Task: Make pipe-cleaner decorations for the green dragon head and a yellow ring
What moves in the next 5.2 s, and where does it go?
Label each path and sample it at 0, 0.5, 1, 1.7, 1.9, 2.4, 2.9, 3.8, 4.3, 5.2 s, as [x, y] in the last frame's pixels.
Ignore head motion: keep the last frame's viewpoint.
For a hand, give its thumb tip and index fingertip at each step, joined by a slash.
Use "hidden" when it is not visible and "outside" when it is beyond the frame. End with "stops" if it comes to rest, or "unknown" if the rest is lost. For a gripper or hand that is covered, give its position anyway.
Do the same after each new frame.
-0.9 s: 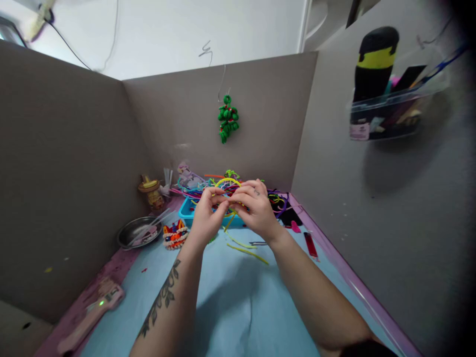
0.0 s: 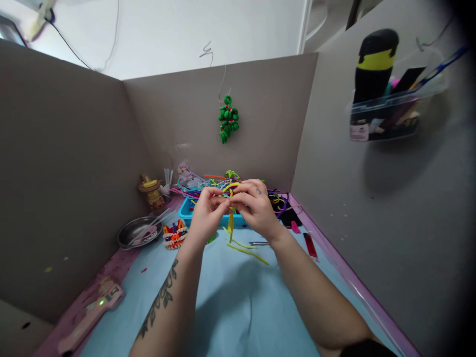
yellow pipe-cleaner ring: [231, 202] [232, 204] [231, 203] [235, 210] [237, 208] [235, 204] [237, 206] [234, 215] [236, 218] [231, 205]
left hand: [230, 202]/[222, 195] [231, 204]/[222, 197] [228, 207]/[227, 202] [231, 208]/[232, 203] [236, 210]/[237, 205] [237, 208]/[235, 207] [238, 209]/[238, 212] [231, 205]/[232, 212] [235, 205]/[235, 209] [234, 206]/[229, 199]
right hand: [235, 202]/[230, 203] [234, 206]/[231, 205] [234, 208]/[231, 209] [240, 204]/[239, 209] [241, 203]/[240, 208] [243, 196]/[242, 203] [240, 202]/[244, 208] [239, 204]/[236, 207] [239, 201]/[238, 205] [235, 197]/[233, 195]

